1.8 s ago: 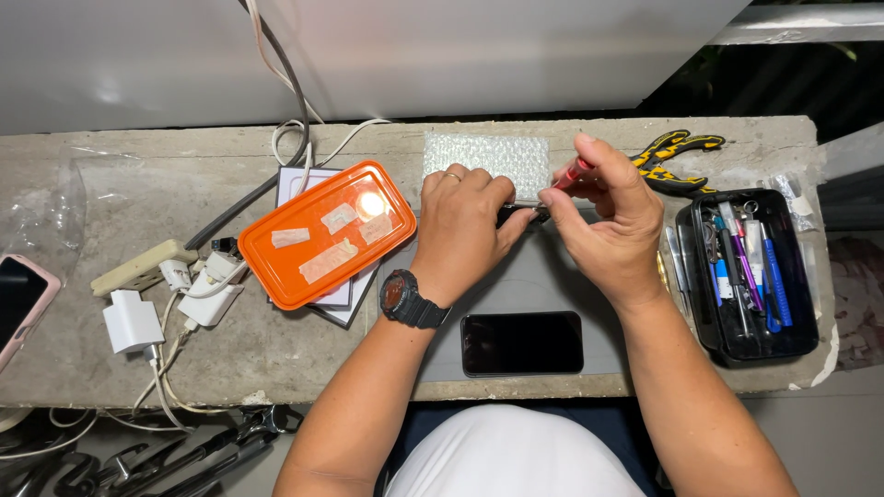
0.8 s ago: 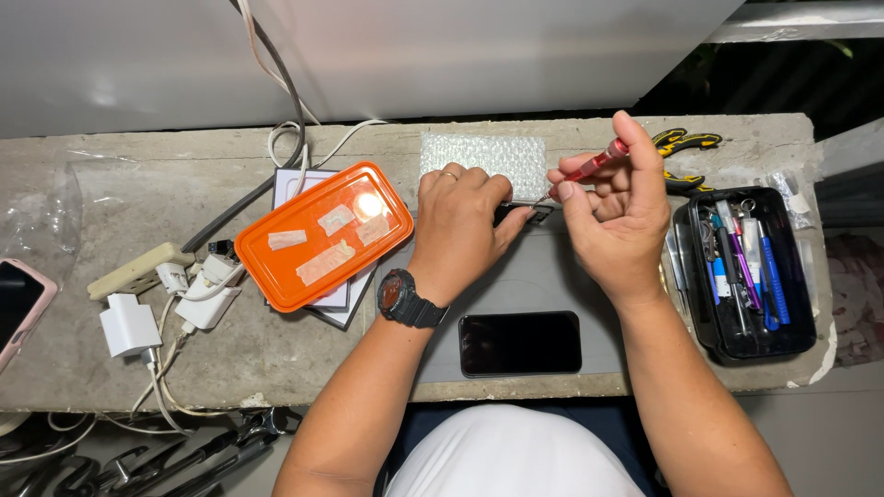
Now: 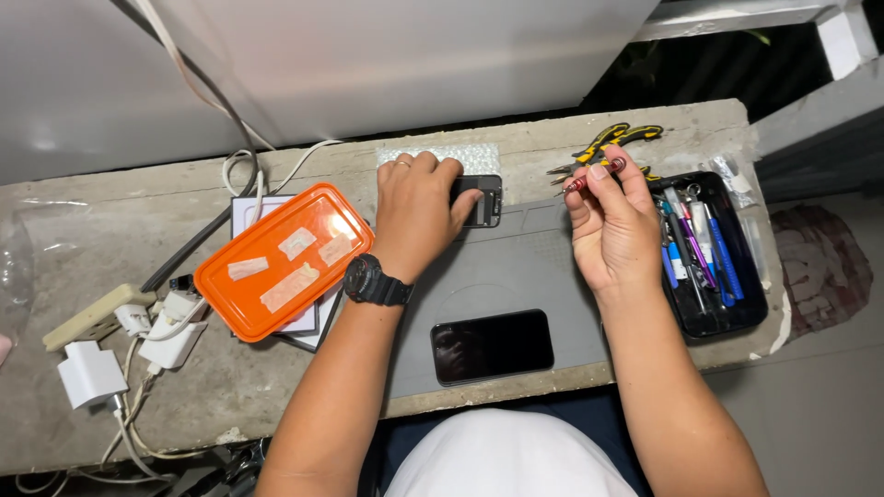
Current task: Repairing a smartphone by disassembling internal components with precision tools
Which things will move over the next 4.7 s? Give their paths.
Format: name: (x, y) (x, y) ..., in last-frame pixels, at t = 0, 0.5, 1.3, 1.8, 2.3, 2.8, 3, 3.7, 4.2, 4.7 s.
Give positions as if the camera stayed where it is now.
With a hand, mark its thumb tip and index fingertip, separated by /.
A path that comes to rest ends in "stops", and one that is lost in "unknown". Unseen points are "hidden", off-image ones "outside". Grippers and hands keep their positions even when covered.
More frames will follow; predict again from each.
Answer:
red precision screwdriver: (591, 177) (614, 183) (584, 262) (593, 275) (603, 268) (599, 275) (604, 279) (603, 326) (603, 331) (608, 325)
left hand: (474, 195)/(457, 176) (471, 196)/(457, 176) (474, 396)/(479, 322) (486, 387)/(497, 320) (489, 384)/(497, 313) (487, 384)/(494, 334) (488, 384)/(492, 339) (495, 384)/(492, 346) (497, 387)/(499, 335) (492, 373)/(493, 340)
right hand: (595, 170)/(611, 152) (616, 174)/(643, 154) (579, 259)/(619, 226) (584, 273)/(627, 243) (598, 264)/(643, 237) (591, 272)/(637, 243) (598, 275)/(644, 247) (596, 324)/(639, 290) (599, 328)/(635, 294) (609, 325)/(642, 289)

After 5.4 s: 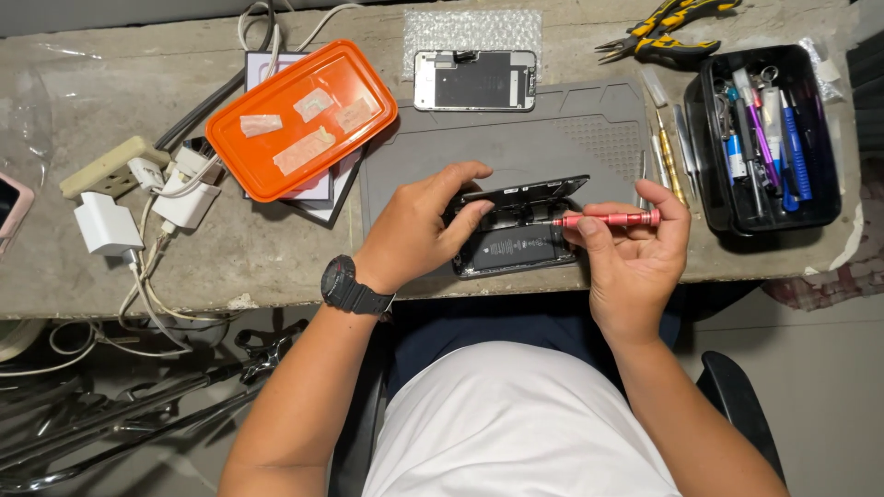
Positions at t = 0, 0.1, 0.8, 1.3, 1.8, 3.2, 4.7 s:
red precision screwdriver: (601, 221) (593, 218) (577, 212) (575, 211) (577, 211) (570, 212) (532, 201)
left hand: (490, 206)/(493, 167) (478, 203)/(487, 167) (474, 201)/(485, 193) (470, 200)/(480, 202) (469, 200)/(477, 203) stops
right hand: (586, 219)/(646, 185) (580, 215)/(635, 185) (566, 207)/(612, 185) (563, 207)/(610, 185) (563, 207)/(612, 180) (556, 209)/(600, 182) (529, 204)/(537, 163)

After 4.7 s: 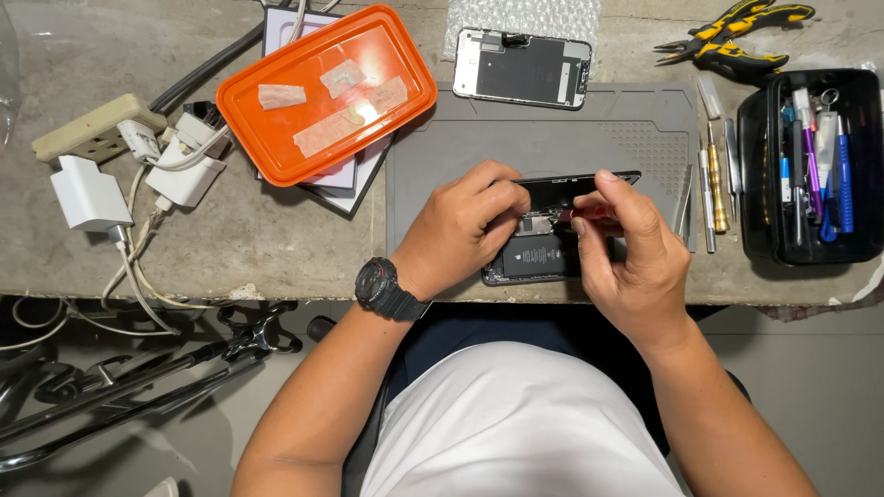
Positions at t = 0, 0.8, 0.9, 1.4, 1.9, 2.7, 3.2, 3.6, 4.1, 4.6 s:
red precision screwdriver: (588, 213) (655, 274) (648, 281) (633, 291) (630, 290) (645, 247) (624, 230) stops
right hand: (582, 214)/(602, 173) (631, 273)/(656, 260) (616, 277)/(641, 268) (601, 282)/(622, 281) (600, 279)/(617, 280) (618, 240)/(633, 237) (590, 222)/(608, 218) stops

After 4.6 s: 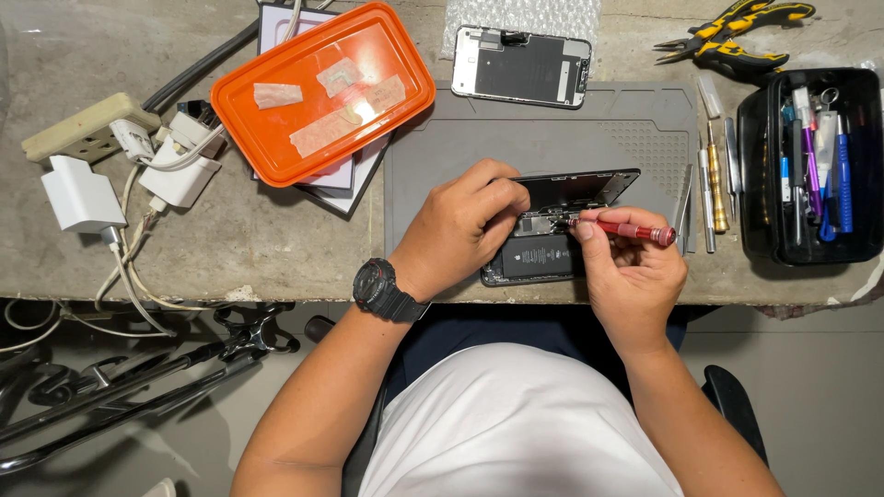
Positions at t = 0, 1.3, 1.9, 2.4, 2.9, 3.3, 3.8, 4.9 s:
red precision screwdriver: (622, 229) (620, 224) (614, 213) (615, 213) (614, 213) (600, 211) (595, 210) (592, 206)
right hand: (585, 221)/(603, 217) (582, 217)/(601, 212) (583, 209)/(597, 205) (583, 209)/(597, 206) (580, 211)/(596, 206) (571, 210)/(597, 191) (584, 212)/(618, 171) (574, 208)/(607, 169)

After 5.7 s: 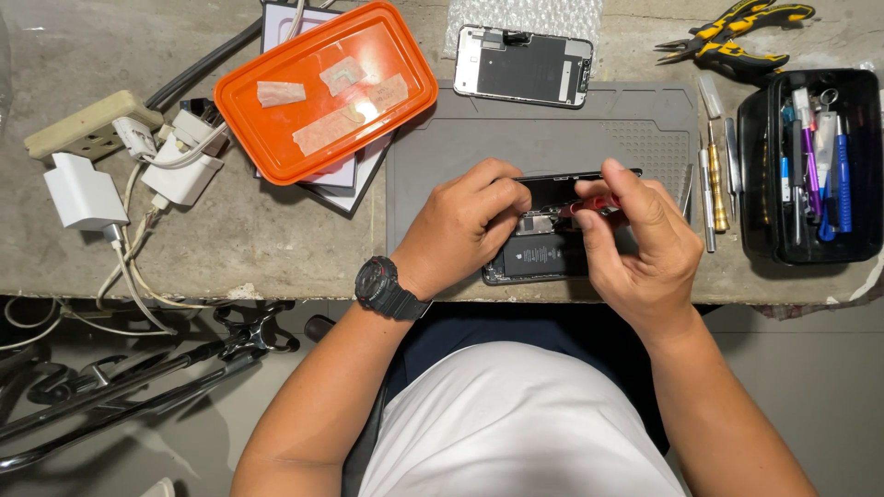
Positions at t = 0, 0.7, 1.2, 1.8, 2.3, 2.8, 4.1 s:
red precision screwdriver: (591, 204) (593, 205) (592, 206) (591, 207) (597, 207) (645, 194) (755, 195)
right hand: (578, 206)/(602, 165) (576, 208)/(603, 164) (572, 207)/(605, 166) (569, 208)/(603, 169) (574, 210)/(621, 164) (628, 197)/(702, 151) (739, 189)/(840, 153)

